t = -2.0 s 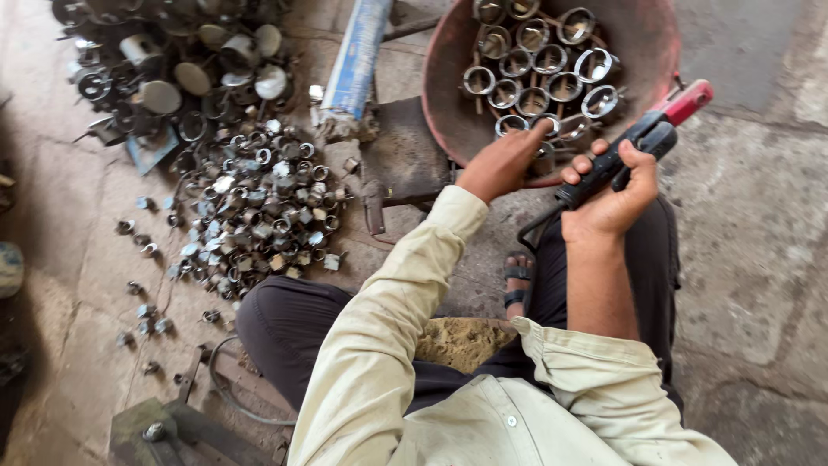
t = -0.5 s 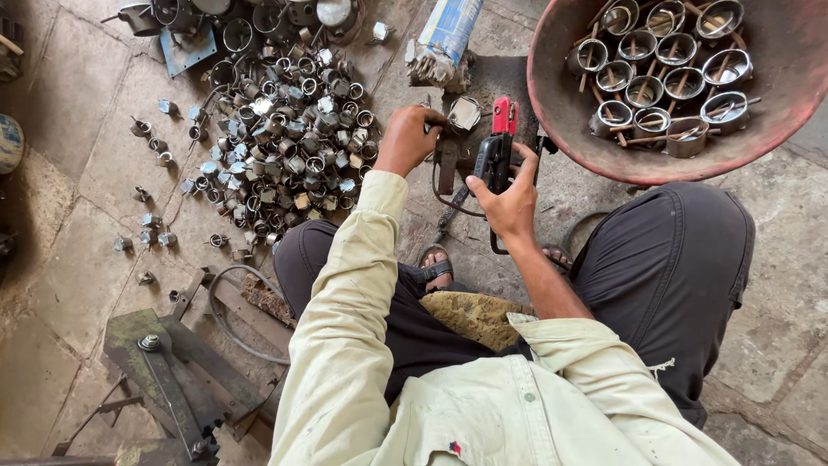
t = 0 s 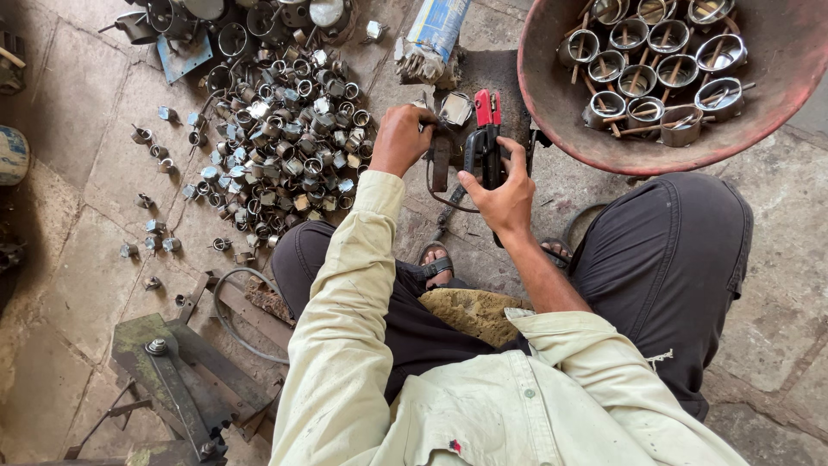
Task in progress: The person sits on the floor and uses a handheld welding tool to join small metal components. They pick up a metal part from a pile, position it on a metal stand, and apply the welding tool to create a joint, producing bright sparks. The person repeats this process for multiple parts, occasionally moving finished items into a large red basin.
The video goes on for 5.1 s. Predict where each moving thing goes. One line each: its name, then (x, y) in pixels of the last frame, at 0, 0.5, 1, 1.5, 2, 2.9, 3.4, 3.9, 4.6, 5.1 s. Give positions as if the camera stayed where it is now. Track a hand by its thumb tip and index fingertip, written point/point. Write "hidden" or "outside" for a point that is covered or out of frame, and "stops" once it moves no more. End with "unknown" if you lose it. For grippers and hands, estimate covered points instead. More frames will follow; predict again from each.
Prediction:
red and black electrode holder: (488, 142) (491, 137) (485, 140) (485, 140) (514, 131) (527, 146) (544, 155) (531, 166) (633, 157) (557, 207)
long welding rod: hidden hidden hidden hidden hidden hidden (400, 64) (333, 224) (500, 289) (359, 178)
left hand: (431, 127)/(433, 118) (429, 128)/(430, 119) (431, 128)/(431, 120) (432, 127)/(433, 119) (431, 128)/(431, 119) (397, 76)/(396, 70) (402, 81)/(388, 78) (310, 269)/(299, 270) (510, 273)/(524, 258) (407, 177)/(397, 171)
right hand: (465, 174)/(499, 139) (467, 170)/(502, 136) (465, 171)/(499, 137) (465, 169)/(497, 135) (496, 157)/(524, 129) (509, 162)/(511, 149) (512, 179)/(550, 149) (542, 184)/(550, 160) (599, 167)/(605, 159) (539, 228)/(524, 202)

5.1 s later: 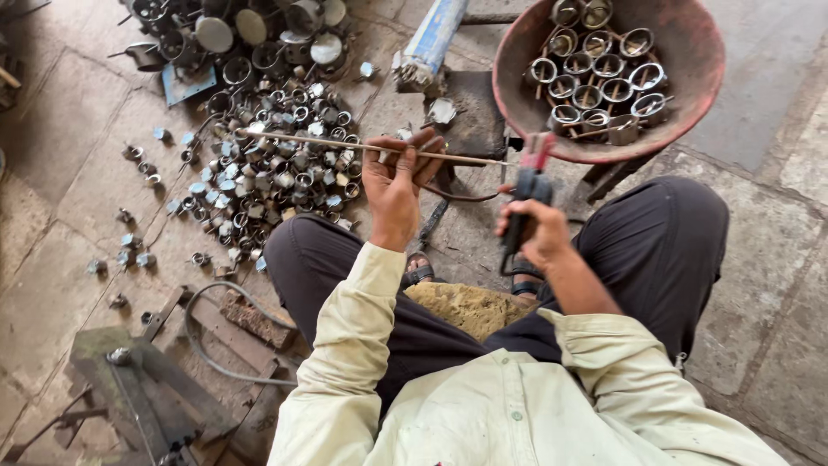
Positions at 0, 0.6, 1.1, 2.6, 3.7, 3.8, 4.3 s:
red and black electrode holder: (529, 192) (498, 193) (497, 193) (528, 189) (561, 246) (560, 246) (570, 243)
long welding rod: (373, 148) (376, 156) (373, 160) (432, 125) (513, 160) (512, 161) (518, 158)
left hand: (411, 150)/(404, 143) (415, 152)/(405, 149) (417, 151)/(408, 149) (414, 121)/(415, 110) (417, 135)/(418, 127) stops
right hand: (516, 207)/(502, 190) (492, 207)/(471, 196) (491, 206)/(472, 195) (512, 204)/(515, 184) (525, 261)/(569, 234) (522, 262)/(565, 234) (531, 262)/(571, 239)

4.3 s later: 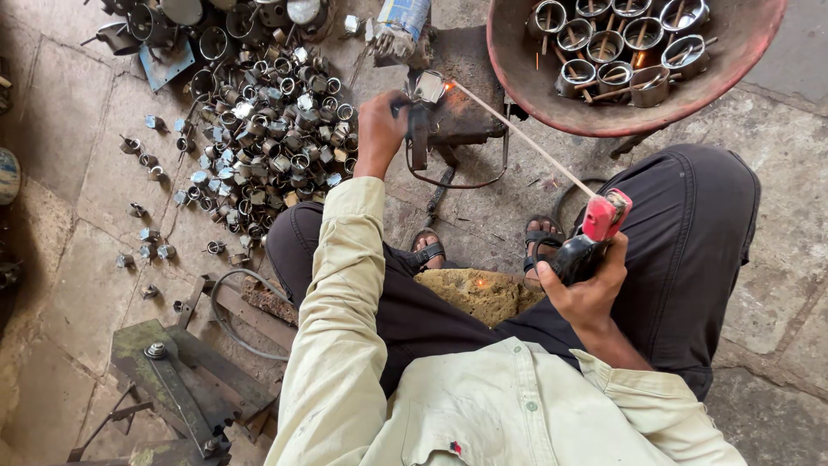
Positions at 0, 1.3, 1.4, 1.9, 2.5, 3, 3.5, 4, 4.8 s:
long welding rod: (524, 138) (526, 145) (527, 145) (531, 134) (533, 141) (542, 138) (529, 138) (534, 141) (531, 133)

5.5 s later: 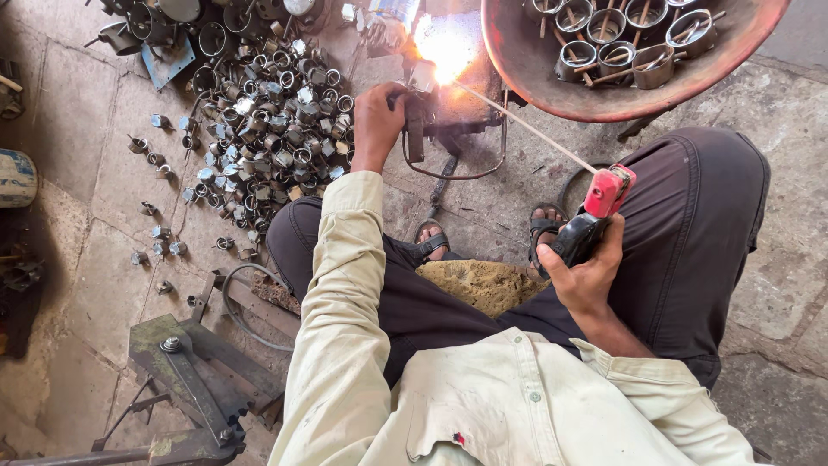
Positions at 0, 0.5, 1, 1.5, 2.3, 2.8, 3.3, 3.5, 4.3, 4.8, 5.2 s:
red and black electrode holder: (591, 220) (590, 218) (612, 219) (622, 217) (650, 216) (813, 231) (813, 205) (807, 203) (785, 233) (750, 256) outside
long welding rod: (524, 126) (524, 126) (548, 106) (582, 94) (622, 66) outside outside outside hidden hidden outside
small metal cup with pin: (422, 76) (420, 77) (423, 79) (420, 79) (394, 80) hidden hidden hidden hidden hidden hidden
small metal cup with pin: hidden hidden hidden hidden hidden hidden outside outside outside (459, 68) (410, 91)
left hand: (403, 97)/(401, 89) (402, 96)/(402, 90) (401, 99)/(401, 92) (392, 103)/(391, 84) (373, 79)/(374, 87) (397, 90)/(371, 32) outside outside outside (441, 88)/(438, 49) (399, 105)/(404, 72)
right hand: (543, 246)/(582, 221) (543, 246)/(582, 219) (558, 239)/(606, 213) (565, 233)/(622, 207) (585, 228)/(650, 199) (723, 224)/(811, 203) (746, 215)/(801, 179) (745, 214)/(792, 175) (820, 252)/(785, 221) (788, 255)/(745, 237) outside

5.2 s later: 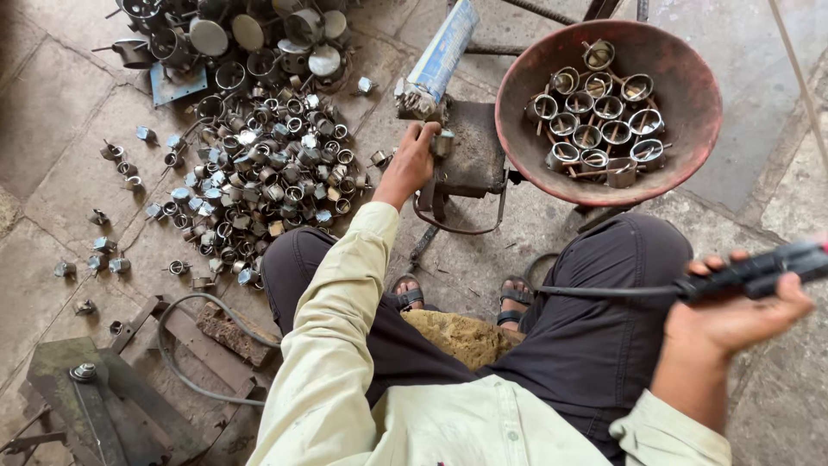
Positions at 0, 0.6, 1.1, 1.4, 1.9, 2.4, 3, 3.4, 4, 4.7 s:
red and black electrode holder: (763, 272) (611, 247) (567, 268) (565, 266) (564, 265) (568, 264) (572, 260) (570, 258) stops
long welding rod: (796, 71) (569, 150) (524, 180) (523, 179) (526, 182) (524, 178) (530, 175) (534, 182) (524, 179) (527, 177)
left hand: (426, 151)/(438, 127) (418, 152)/(420, 147) (425, 144)/(426, 139) stops
right hand: (790, 285)/(763, 253) (564, 268)/(638, 246) (529, 294)/(589, 266) (529, 291)/(589, 262) (529, 289)/(588, 257) (530, 289)/(590, 259) (535, 283)/(594, 251) (532, 282)/(592, 251) stops

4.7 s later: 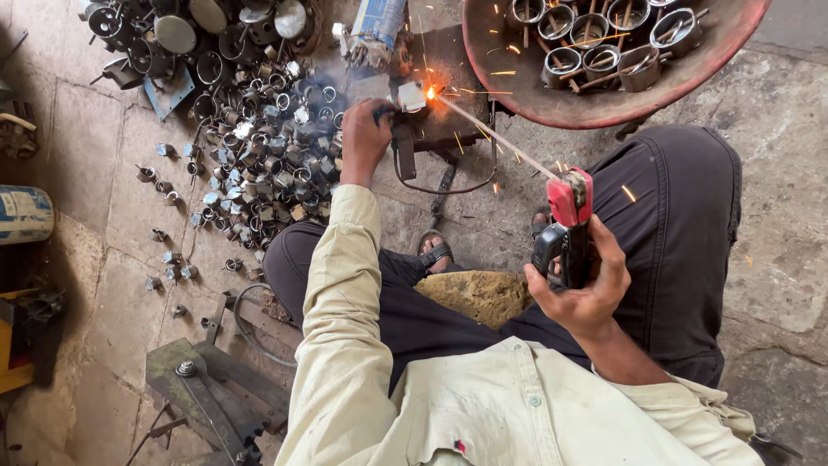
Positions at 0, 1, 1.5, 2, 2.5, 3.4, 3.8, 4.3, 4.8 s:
red and black electrode holder: (568, 228) (570, 220) (574, 220) (574, 215) (591, 214) (751, 223) (788, 219) stops
long welding rod: (499, 137) (498, 133) (500, 134) (507, 135) (512, 118) (735, 55) (778, 28) (774, 31) (771, 35)
small metal cup with pin: (410, 97) (410, 97) (410, 99) (411, 98) (409, 97) (288, 104) hidden hidden hidden
small metal cup with pin: (639, 69) (639, 69) (639, 69) (639, 69) (639, 69) (639, 69) (639, 69) (636, 81) (498, 88)
left hand: (386, 115)/(388, 108) (388, 114)/(389, 110) (387, 115)/(389, 112) (387, 114)/(389, 111) (387, 115)/(390, 109) (290, 111)/(256, 93) (521, 106)/(551, 73) (608, 87)/(645, 53) (480, 96)/(475, 73)
right hand: (531, 266)/(595, 219) (530, 258)/(594, 209) (533, 257)/(597, 208) (533, 252)/(595, 203) (547, 249)/(621, 206) (667, 241)/(780, 233) (711, 238)/(813, 223) (726, 237)/(810, 221) (724, 241)/(807, 224)

